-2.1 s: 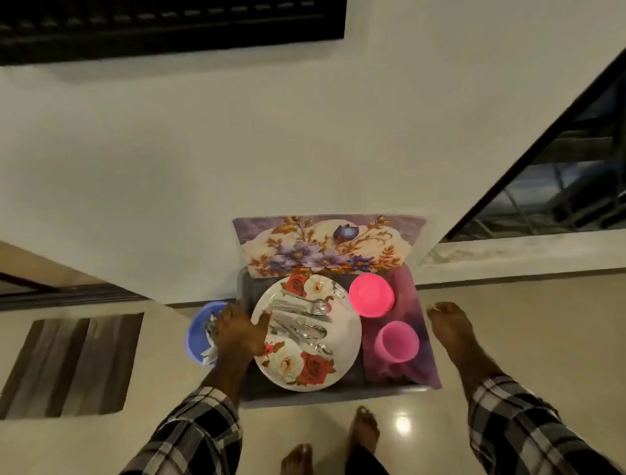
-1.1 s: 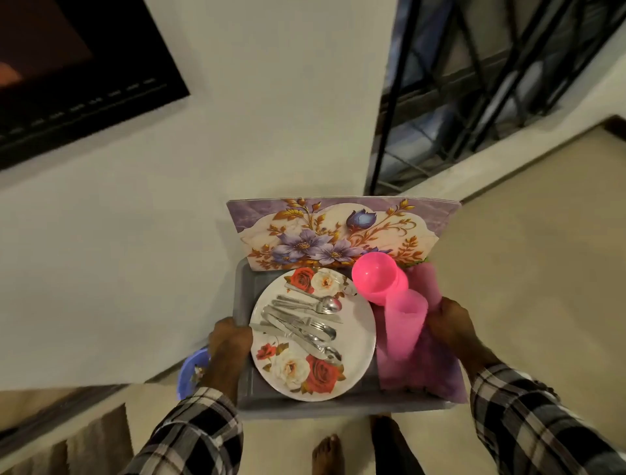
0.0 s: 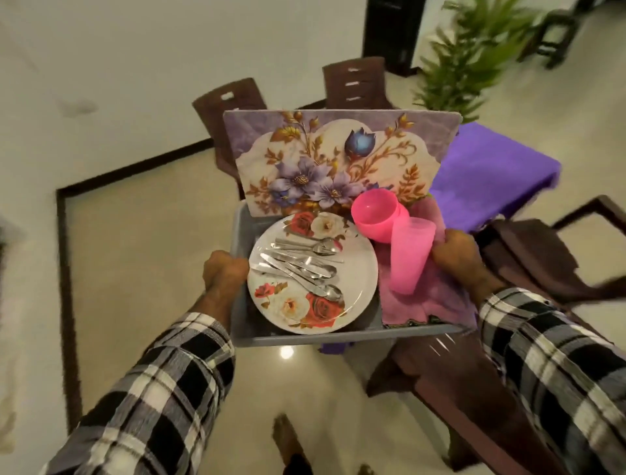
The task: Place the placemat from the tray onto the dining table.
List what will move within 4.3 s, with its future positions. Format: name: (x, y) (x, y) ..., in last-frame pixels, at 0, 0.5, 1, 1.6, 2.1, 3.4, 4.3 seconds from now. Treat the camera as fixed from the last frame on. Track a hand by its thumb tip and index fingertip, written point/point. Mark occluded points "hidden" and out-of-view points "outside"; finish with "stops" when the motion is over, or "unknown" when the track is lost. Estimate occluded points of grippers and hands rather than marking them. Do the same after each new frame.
grey tray of tableware: (347, 274) (517, 320) (515, 350) (471, 357) (467, 360) (475, 362) (475, 362)
floral placemat: (340, 165) (593, 218) (590, 281) (516, 309) (512, 317) (574, 281) (380, 222)
left hand: (243, 262)/(232, 267) (419, 250)/(409, 249) (439, 276)/(432, 272) (415, 307)/(412, 304) (423, 316)/(406, 306) (527, 273)/(532, 271) (342, 233)/(345, 229)
right hand: (433, 239)/(440, 251) outside (623, 400)/(617, 419) (543, 392)/(538, 404) (535, 399)/(536, 405) (598, 298)/(593, 294) (413, 268)/(409, 267)

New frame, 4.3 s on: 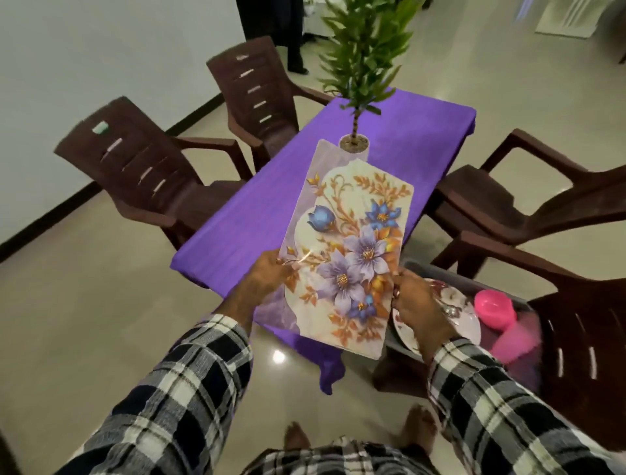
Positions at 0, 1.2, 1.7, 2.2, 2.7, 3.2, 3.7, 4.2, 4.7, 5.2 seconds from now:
floral placemat: (337, 250) (285, 229) (294, 233) (292, 236) (287, 236) (268, 218) (218, 205) (182, 183) stops
left hand: (299, 272)/(300, 268) (255, 227)/(257, 223) (267, 229)/(269, 226) (266, 235)/(266, 234) (264, 233)/(262, 229) (235, 227)/(241, 224) (199, 202)/(201, 201) (164, 181)/(165, 182) (165, 186)/(167, 187) (164, 185)/(169, 189)
right hand: (386, 281)/(381, 280) (331, 243)/(332, 245) (344, 258)/(350, 264) (365, 271)/(368, 276) (346, 280)/(358, 272) (316, 242)/(313, 238) (270, 219)/(271, 211) (263, 189)/(282, 177) (248, 233)/(262, 216) (230, 236)/(255, 224)

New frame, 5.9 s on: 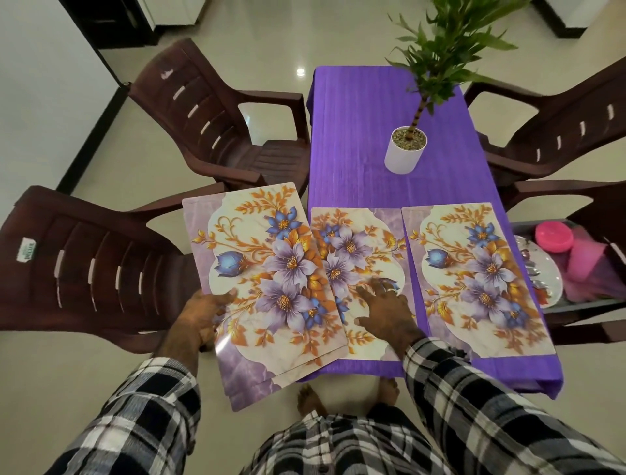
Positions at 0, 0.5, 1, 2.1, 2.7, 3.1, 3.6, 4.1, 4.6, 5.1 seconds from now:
floral placemat: (264, 286) (295, 298) (289, 343) outside outside outside outside outside (71, 56) (144, 14)
left hand: (242, 296)/(238, 294) (265, 310)/(261, 305) (248, 364)/(248, 357) outside outside outside outside outside (50, 44)/(55, 50) (129, 4)/(132, 9)
right hand: (354, 318)/(360, 285) (362, 281)/(357, 290) (324, 318)/(319, 307) outside outside outside outside (15, 101)/(24, 107) (88, 54)/(96, 61) (156, 11)/(164, 22)

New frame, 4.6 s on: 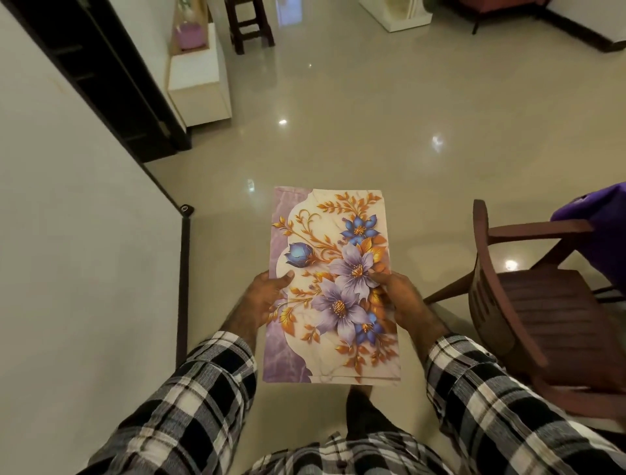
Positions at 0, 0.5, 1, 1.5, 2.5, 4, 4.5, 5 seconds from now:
floral placemat: (331, 282) (370, 181) (417, 137) (509, 106) outside outside outside outside
left hand: (297, 275)/(296, 278) (344, 159)/(342, 163) (401, 104)/(399, 109) (503, 67)/(495, 76) outside outside outside outside
right hand: (367, 274)/(364, 276) (400, 163)/(397, 171) (443, 128)/(443, 129) (545, 95)/(547, 100) outside outside outside outside

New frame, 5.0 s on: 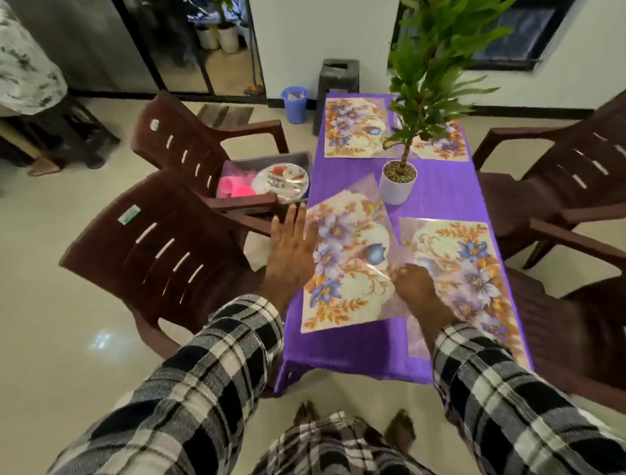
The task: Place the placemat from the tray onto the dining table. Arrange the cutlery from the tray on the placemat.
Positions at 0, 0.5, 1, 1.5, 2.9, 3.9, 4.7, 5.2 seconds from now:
floral placemat: (352, 257) (353, 277) (348, 267) (348, 273) (347, 280) stops
left hand: (313, 253)/(311, 220) (344, 320)/(338, 303) (357, 324)/(345, 299) (377, 333)/(350, 297) (376, 345)/(350, 307) (245, 430)/(212, 389) (20, 379)/outside outside
right hand: (392, 273)/(394, 280) (418, 322)/(429, 319) (439, 326)/(454, 306) (432, 331)/(447, 302) (431, 343)/(446, 311) (284, 425)/(294, 376) (50, 375)/(63, 334) (17, 280)/(33, 257)

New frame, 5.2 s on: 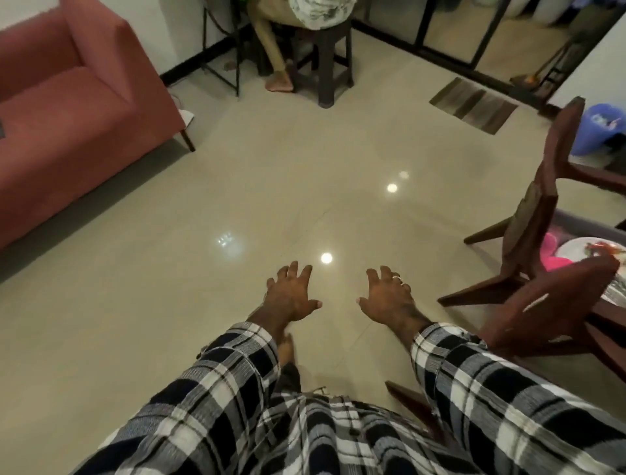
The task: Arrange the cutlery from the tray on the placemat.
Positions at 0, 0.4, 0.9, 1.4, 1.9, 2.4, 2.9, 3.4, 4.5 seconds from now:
left hand: (321, 301)/(308, 263) (350, 197)/(352, 161) (415, 123)/(425, 94) (475, 72)/(497, 52) (573, 60)/(600, 44) outside outside outside outside
right hand: (358, 300)/(372, 273) (387, 217)/(412, 202) (440, 138)/(466, 129) (496, 86)/(524, 84) (594, 76)/(625, 79) outside outside outside outside

